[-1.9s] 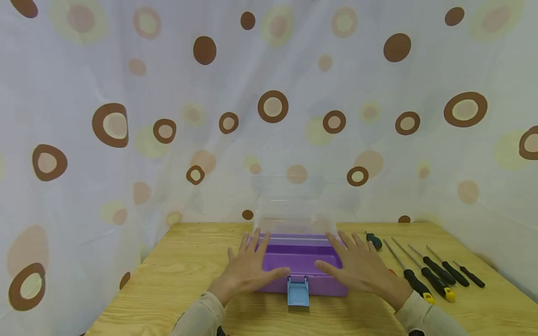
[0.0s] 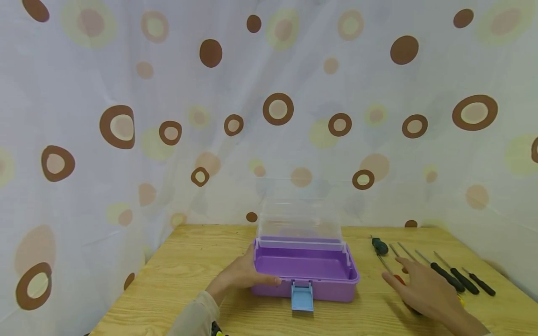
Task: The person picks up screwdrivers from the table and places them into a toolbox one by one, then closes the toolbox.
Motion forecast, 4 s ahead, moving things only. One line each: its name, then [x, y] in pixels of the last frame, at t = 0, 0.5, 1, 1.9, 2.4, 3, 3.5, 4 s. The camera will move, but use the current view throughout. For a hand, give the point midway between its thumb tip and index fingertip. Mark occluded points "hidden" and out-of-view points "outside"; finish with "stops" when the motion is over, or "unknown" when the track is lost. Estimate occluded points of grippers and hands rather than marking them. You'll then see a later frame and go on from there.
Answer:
orange and black screwdriver: [398, 279] [398, 279] [398, 279] [400, 281] [401, 274] [401, 266] [395, 264] [389, 258]
right hand: [390, 260] [395, 272] [398, 292] [405, 293] [408, 279] [412, 270] [406, 267] [410, 263]

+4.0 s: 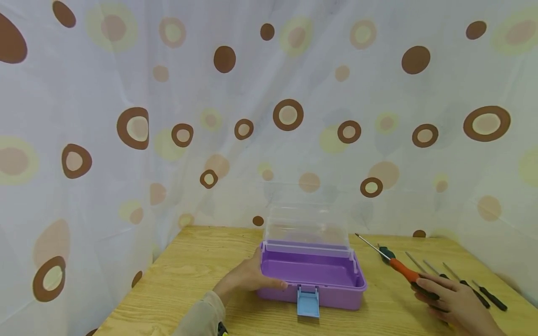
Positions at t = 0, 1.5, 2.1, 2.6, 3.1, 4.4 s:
orange and black screwdriver: [398, 266] [356, 248] [339, 249] [326, 252] [320, 263] [313, 275]
right hand: [418, 272] [375, 247] [357, 246] [344, 248] [339, 256] [352, 238]

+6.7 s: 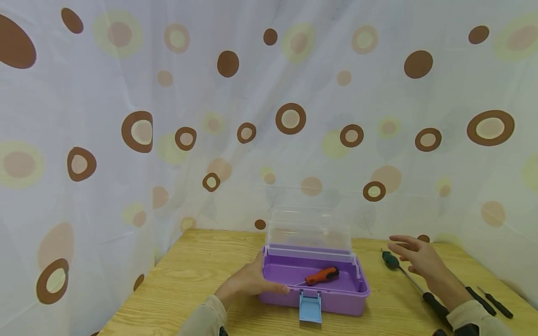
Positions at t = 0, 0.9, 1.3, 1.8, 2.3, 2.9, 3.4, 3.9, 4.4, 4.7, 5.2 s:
stubby dark green screwdriver: [390, 259] [390, 259] [390, 259] [390, 259] [389, 257] [389, 257] [389, 257] [388, 256] [389, 253] [390, 251] [391, 249]
right hand: [391, 238] [389, 237] [388, 239] [389, 245] [389, 253] [389, 256] [389, 257] [390, 256] [390, 250] [392, 248] [394, 246]

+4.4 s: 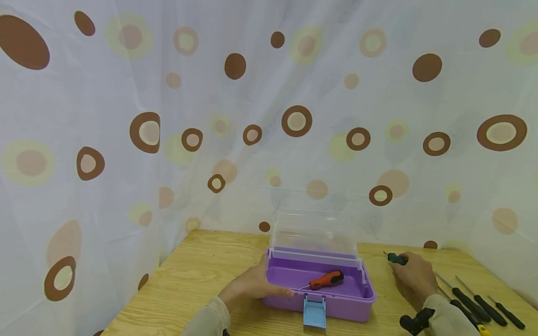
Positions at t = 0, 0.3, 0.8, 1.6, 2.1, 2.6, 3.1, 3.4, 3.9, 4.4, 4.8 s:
stubby dark green screwdriver: [395, 259] [396, 256] [398, 254] [393, 247] [390, 246] [392, 246] [392, 244] [389, 242] [380, 240] [369, 242] [361, 244]
right hand: [396, 255] [399, 254] [400, 251] [396, 243] [394, 241] [395, 243] [397, 241] [395, 240] [386, 237] [375, 239] [368, 242]

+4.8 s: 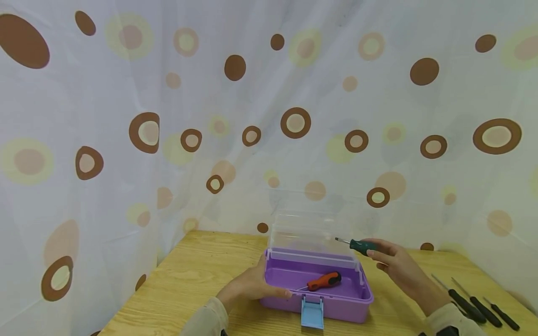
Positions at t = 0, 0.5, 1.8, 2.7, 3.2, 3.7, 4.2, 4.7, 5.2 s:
stubby dark green screwdriver: [359, 245] [352, 252] [344, 268] [303, 286] stops
right hand: [366, 243] [360, 247] [351, 259] [357, 256] [358, 255] [361, 252] [371, 249] [380, 250] [391, 254]

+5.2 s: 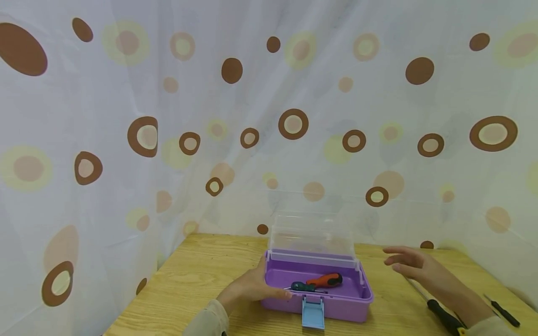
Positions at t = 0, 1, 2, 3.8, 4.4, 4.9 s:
long screwdriver with black and yellow handle: [434, 305] [434, 305] [434, 305] hidden hidden [436, 280]
right hand: [390, 252] [418, 269] [436, 288] unknown

